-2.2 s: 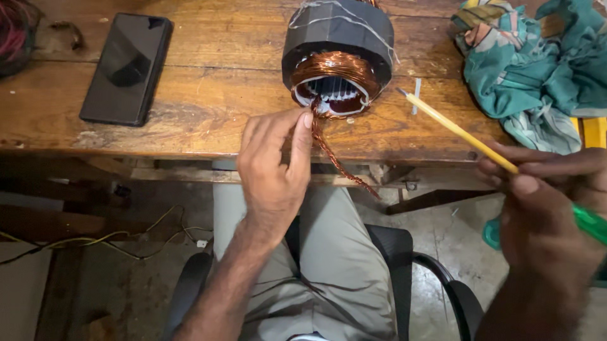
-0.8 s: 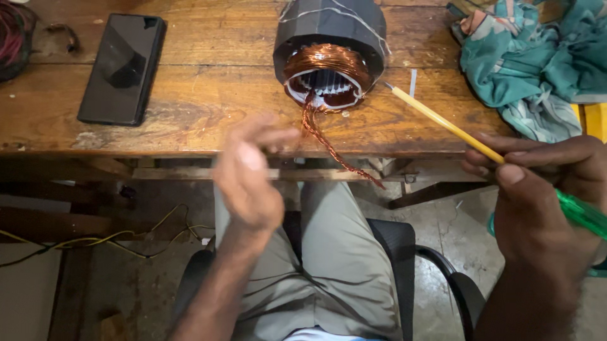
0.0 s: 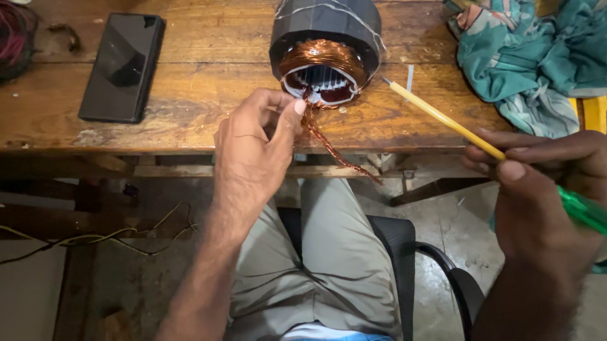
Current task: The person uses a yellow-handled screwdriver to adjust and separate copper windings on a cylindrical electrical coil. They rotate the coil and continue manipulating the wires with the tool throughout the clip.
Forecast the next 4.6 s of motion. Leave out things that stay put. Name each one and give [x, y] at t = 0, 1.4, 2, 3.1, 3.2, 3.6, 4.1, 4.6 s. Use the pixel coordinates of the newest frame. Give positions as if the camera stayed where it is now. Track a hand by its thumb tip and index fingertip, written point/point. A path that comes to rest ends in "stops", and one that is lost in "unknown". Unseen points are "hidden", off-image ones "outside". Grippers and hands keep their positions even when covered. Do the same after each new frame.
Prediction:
yellow screwdriver with green handle: [495, 153] [490, 151] [495, 153] [507, 145] [507, 145] [510, 145] [514, 144] [529, 140]
left hand: [296, 108]/[290, 108] [298, 99]/[296, 98] [300, 116]/[288, 121] [318, 146]/[282, 87] [330, 133]/[298, 76] [303, 116]/[301, 94] [268, 150]/[267, 135] [217, 132]/[213, 112]
right hand: [515, 162]/[524, 166] [507, 161]/[516, 158] [512, 161]/[514, 155] [530, 165]/[532, 154] [532, 165]/[536, 157] [532, 166]/[535, 158] [541, 168]/[539, 161] [556, 168]/[556, 153]

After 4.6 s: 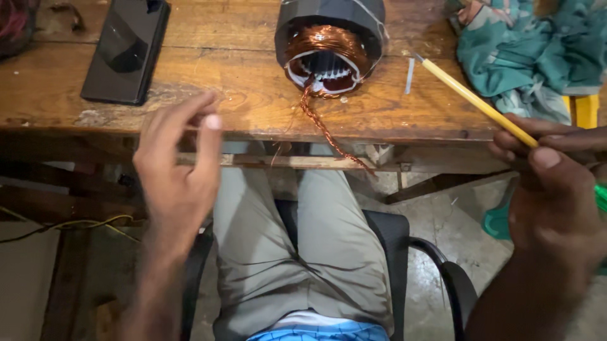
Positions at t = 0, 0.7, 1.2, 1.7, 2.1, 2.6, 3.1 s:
yellow screwdriver with green handle: [524, 136] [513, 146] [398, 156] [382, 139] [397, 126] [393, 124] [404, 125]
left hand: [219, 118]/[216, 98] [306, 105]/[304, 88] [312, 107]/[309, 95] [324, 113]/[312, 96] [322, 114]/[309, 94] [320, 115]/[311, 87] [318, 111]/[300, 91]
right hand: [549, 164]/[549, 150] [533, 161]/[538, 158] [388, 154]/[407, 150] [384, 130]/[400, 131] [410, 123]/[417, 122] [410, 125]/[415, 126] [436, 128]/[440, 131]

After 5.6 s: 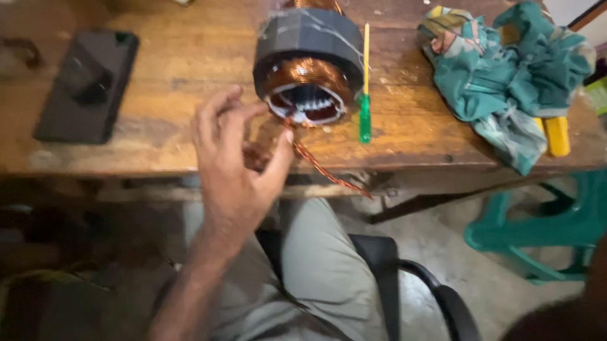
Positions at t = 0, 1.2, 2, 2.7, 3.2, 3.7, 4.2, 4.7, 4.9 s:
yellow screwdriver with green handle: [366, 85] [366, 85] [497, 131] [510, 169] [504, 155] [396, 184] [354, 161] [366, 164] [356, 165]
cylindrical motor stator with copper windings: [308, 63] [312, 68] stops
left hand: [286, 138]/[260, 108] [294, 125]/[290, 105] [290, 139]/[274, 144] [277, 137]/[268, 132] [283, 135]/[271, 131] [288, 145]/[296, 115] [301, 145]/[296, 116] [297, 142]/[295, 118] [296, 141]/[295, 117]
right hand: [576, 185]/[598, 162] [364, 119]/[381, 101] [539, 157]/[563, 142] [573, 218]/[540, 175] [524, 169]/[521, 158] [411, 208]/[421, 189] [360, 181]/[366, 164] [380, 181]/[385, 169] [362, 180]/[367, 166]

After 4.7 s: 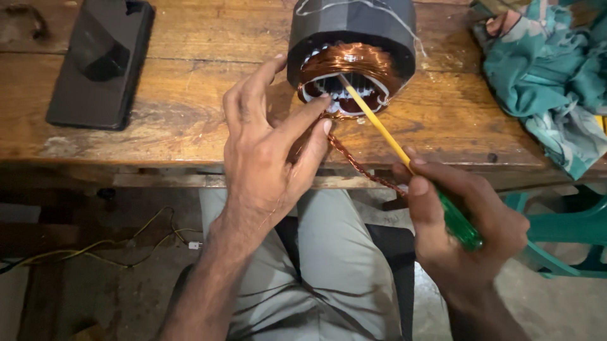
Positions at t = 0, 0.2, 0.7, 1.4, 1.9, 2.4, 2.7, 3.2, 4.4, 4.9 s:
yellow screwdriver with green handle: [406, 160] [395, 161] [404, 153] [397, 145] [398, 152] [400, 160] [398, 147] [420, 158] [418, 158] [416, 140]
left hand: [325, 129]/[324, 103] [325, 128]/[324, 102] [324, 127]/[323, 100] [325, 130]/[323, 103] [322, 124]/[322, 97] [319, 122]/[315, 99] [315, 119]/[313, 97] [311, 118]/[310, 97] [322, 122]/[315, 92] [324, 118]/[317, 93]
right hand: [417, 177]/[423, 165] [397, 175]/[404, 160] [416, 167]/[414, 157] [404, 152]/[402, 139] [423, 167]/[414, 155] [409, 176]/[413, 161] [409, 162]/[409, 148] [446, 174]/[442, 166] [434, 171]/[441, 161] [455, 157]/[446, 148]

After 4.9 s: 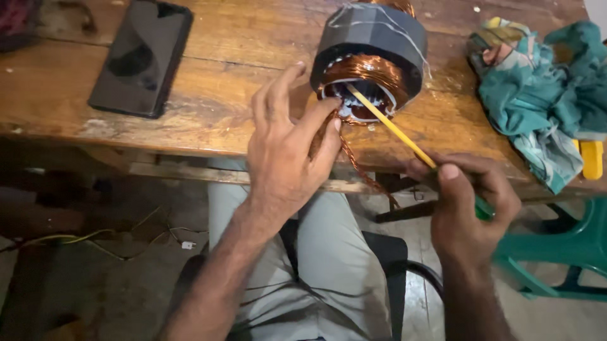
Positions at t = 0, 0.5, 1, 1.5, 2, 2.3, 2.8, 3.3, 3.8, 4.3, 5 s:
yellow screwdriver with green handle: [418, 152] [420, 160] [483, 177] [491, 182] [436, 169] [411, 163] [417, 173] [423, 181] [403, 168] [408, 168] [407, 173]
cylindrical motor stator with copper windings: [368, 60] [365, 58] [365, 58] [367, 76] [362, 63] stops
left hand: [337, 125]/[332, 103] [331, 125]/[330, 101] [339, 128]/[336, 92] [323, 128]/[321, 106] [333, 118]/[317, 102] [324, 119]/[318, 94] [329, 122]/[335, 100] [329, 122]/[332, 106] [330, 114]/[327, 99] [335, 119]/[335, 109] [323, 118]/[322, 107]
right hand: [452, 168]/[444, 160] [456, 176]/[447, 167] [533, 191]/[518, 189] [540, 203]/[528, 199] [454, 187]/[453, 179] [428, 189]/[433, 176] [442, 196]/[437, 191] [456, 200]/[448, 197] [416, 191]/[417, 181] [425, 187]/[422, 181] [415, 192]/[419, 180]

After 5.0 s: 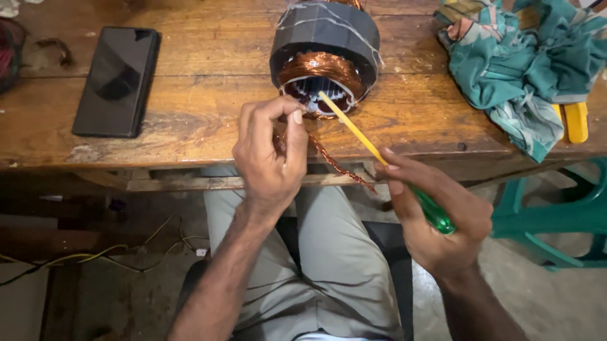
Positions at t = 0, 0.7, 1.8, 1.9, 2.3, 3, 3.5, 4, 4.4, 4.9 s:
yellow screwdriver with green handle: [382, 160] [390, 159] [382, 135] [382, 135] [386, 150] [383, 146] [374, 136] [381, 144] [397, 151] [388, 142]
left hand: [295, 116]/[291, 106] [265, 121]/[252, 117] [311, 115]/[303, 89] [310, 113]/[302, 87] [306, 114]/[295, 90] [306, 113]/[288, 89] [306, 114]/[288, 89] [305, 111]/[288, 88] [302, 114]/[285, 90] [305, 112]/[293, 87]
right hand: [393, 178]/[394, 165] [399, 177]/[402, 165] [401, 159]/[394, 148] [400, 160]/[393, 149] [405, 171]/[400, 162] [399, 168]/[393, 159] [389, 163]/[384, 153] [406, 168]/[399, 161] [421, 168]/[414, 159] [410, 162]/[404, 153]

